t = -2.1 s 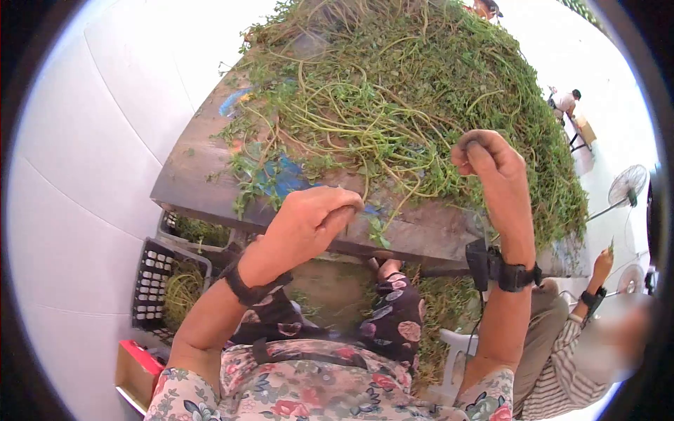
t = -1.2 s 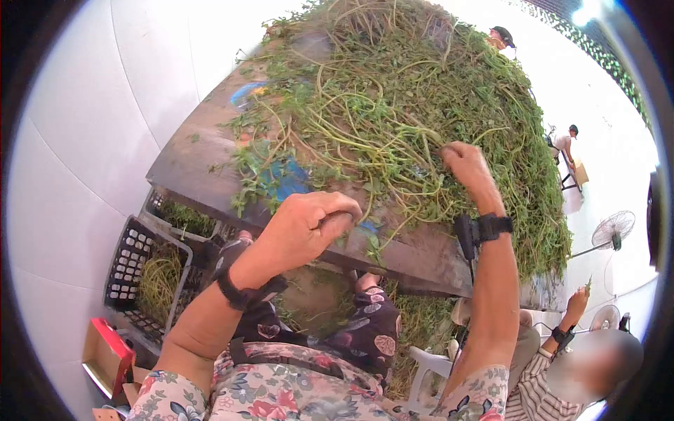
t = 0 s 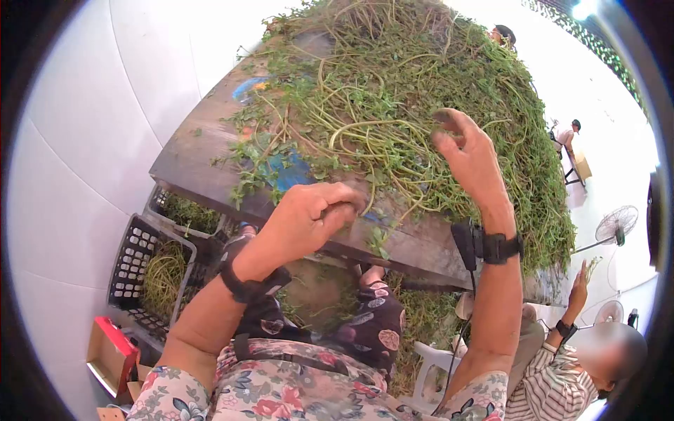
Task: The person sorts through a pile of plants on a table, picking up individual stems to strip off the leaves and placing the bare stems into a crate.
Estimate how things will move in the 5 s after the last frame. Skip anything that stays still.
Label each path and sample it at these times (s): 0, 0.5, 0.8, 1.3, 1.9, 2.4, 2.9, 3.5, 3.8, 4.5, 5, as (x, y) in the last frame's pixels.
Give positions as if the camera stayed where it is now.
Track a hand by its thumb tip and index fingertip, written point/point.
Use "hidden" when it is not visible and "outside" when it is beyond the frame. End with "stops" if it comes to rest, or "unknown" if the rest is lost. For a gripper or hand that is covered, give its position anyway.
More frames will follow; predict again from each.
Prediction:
long forked plant stem with thick base: (379, 125) (374, 124) (481, 115) (547, 146) (521, 187) (439, 211) (455, 219) (452, 216) (450, 220) (445, 216) (449, 221)
left hand: (350, 211)/(356, 206) (349, 211)/(356, 205) (349, 211)/(356, 205) (350, 211)/(357, 205) (351, 209)/(355, 203) (344, 201)/(353, 163) (369, 225)/(390, 195) (395, 227)/(398, 222) (399, 231)/(399, 232) (384, 233)/(394, 238) (395, 226)/(397, 234)
right hand: (435, 139)/(436, 117) (414, 135)/(412, 126) (500, 104)/(492, 105) (565, 131)/(556, 122) (537, 178)/(521, 189) (459, 209)/(446, 222) (457, 210)/(438, 222) (452, 208)/(437, 197) (451, 210)/(437, 201) (450, 211)/(432, 209) (458, 205)/(445, 204)

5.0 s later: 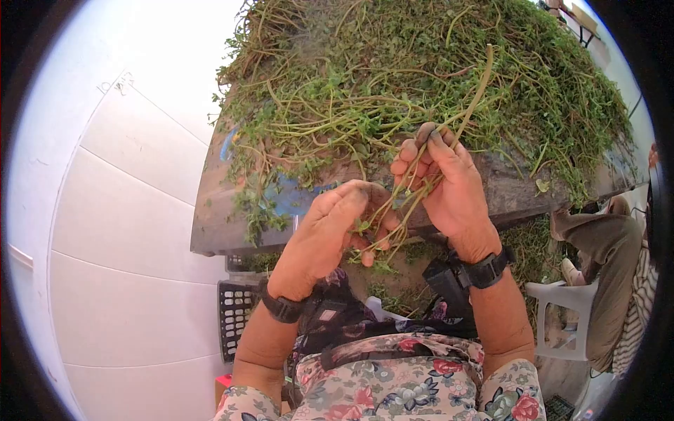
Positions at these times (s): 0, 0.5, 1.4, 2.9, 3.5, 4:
long forked plant stem with thick base: (430, 158) (436, 160) (524, 157) (451, 189) (528, 186) (489, 190)
left hand: (368, 198)/(383, 202) (375, 220)/(385, 229) (362, 251)/(373, 244) (409, 286)/(410, 289) (384, 267)/(392, 278) (420, 287)/(424, 294)
right hand: (439, 132)/(422, 140) (449, 134)/(432, 138) (531, 144)/(510, 136) (456, 194)/(438, 219) (533, 187)/(518, 199) (487, 201)/(464, 211)

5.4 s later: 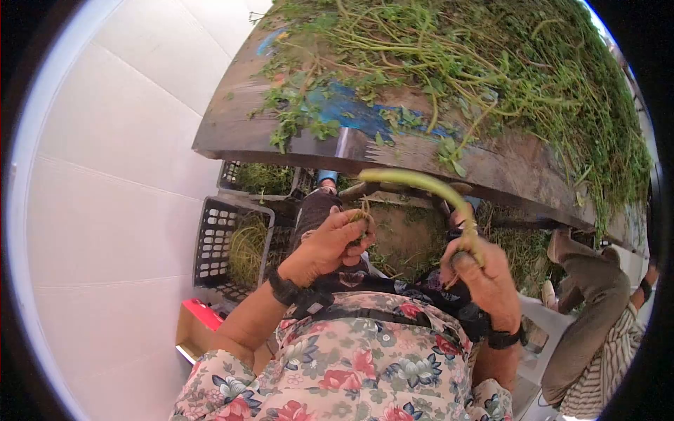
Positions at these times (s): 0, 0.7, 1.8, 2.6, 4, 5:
long forked plant stem with thick base: (444, 196) (389, 227) (234, 218) hidden hidden hidden
thin branching leafy sprig: hidden hidden hidden (473, 43) (451, 159) (428, 194)
left hand: (365, 221)/(370, 226) (271, 169)/(268, 168) (224, 220)/(231, 221) (396, 121)/(401, 122) (428, 206)/(421, 193) (410, 234)/(406, 224)
right hand: (459, 256)/(448, 260) (409, 263)/(406, 270) (517, 218)/(506, 210) (506, 55)/(503, 53) (439, 211)/(434, 180) (421, 246)/(418, 228)

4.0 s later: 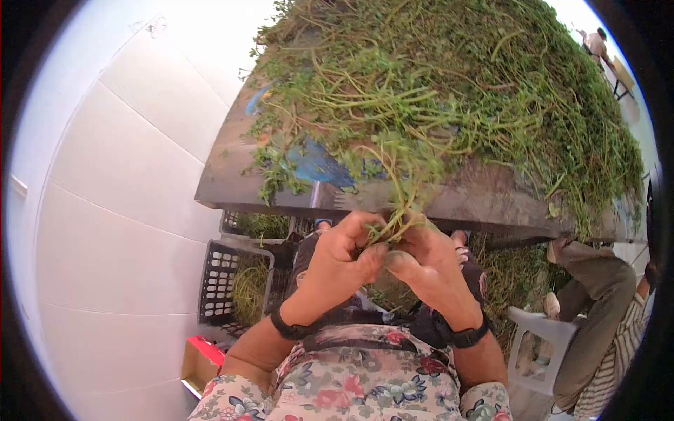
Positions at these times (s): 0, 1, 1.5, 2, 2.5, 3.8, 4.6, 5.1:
thin branching leafy sprig: (400, 200) (386, 232) (383, 228) (405, 232) (391, 237) (396, 259) (399, 269) (405, 277)
left hand: (382, 242)/(379, 232) (370, 267)/(370, 259) (378, 266)/(376, 255) (387, 268)/(388, 264) (373, 274)/(370, 268) (365, 291)/(364, 287) (386, 292)/(381, 284) (392, 298)/(389, 289)
right hand: (390, 246)/(387, 220) (384, 276)/(382, 262) (390, 272)/(387, 257) (400, 271)/(400, 253) (431, 263)/(426, 250) (446, 264)/(440, 257) (404, 296)/(398, 285) (418, 273)/(417, 262)

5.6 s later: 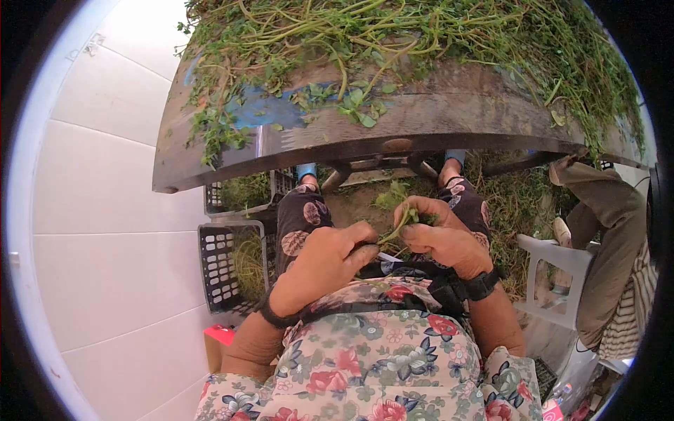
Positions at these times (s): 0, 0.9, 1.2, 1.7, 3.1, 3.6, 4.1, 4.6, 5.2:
thin branching leafy sprig: (394, 227) (387, 228) (358, 226) (263, 233) hidden hidden hidden hidden hidden
left hand: (372, 252)/(369, 242) (368, 249)/(366, 242) (346, 240)/(345, 235) (248, 210)/(255, 205) (202, 205)/(223, 193) (254, 197)/(267, 196) (309, 226)/(308, 216) (323, 278)/(323, 275) (215, 130)/(221, 131)
right hand: (402, 235)/(388, 222) (404, 221)/(401, 207) (456, 180)/(452, 176) (412, 207)/(411, 205) (319, 224)/(304, 209) (450, 106)/(442, 101) (438, 71)/(441, 64) (442, 74)/(442, 63) (442, 80)/(443, 66)

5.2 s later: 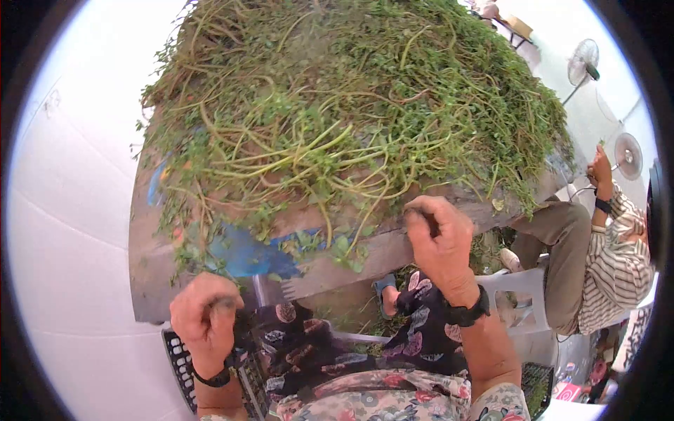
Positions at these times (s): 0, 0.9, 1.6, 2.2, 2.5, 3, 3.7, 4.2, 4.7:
thick Y-shaped leafy stem: (311, 153) (311, 153) (311, 153) (311, 153) (277, 142) (396, 37) (306, 294) (303, 328) (353, 334)
left hand: (232, 296)/(233, 292) (258, 263)/(250, 252) (263, 261)/(248, 254) (255, 274)/(240, 265) (251, 274)/(237, 267) (251, 271)/(237, 263) (251, 323)/(267, 295) (289, 356)/(299, 343) (364, 361)/(358, 349)
right hand: (412, 217)/(414, 207) (405, 232)/(411, 222) (406, 242)/(408, 230) (360, 125)/(343, 104) (345, 131)/(337, 119) (457, 66)/(443, 61) (378, 349)/(372, 334) (354, 377)/(345, 363) (376, 355)/(363, 334)

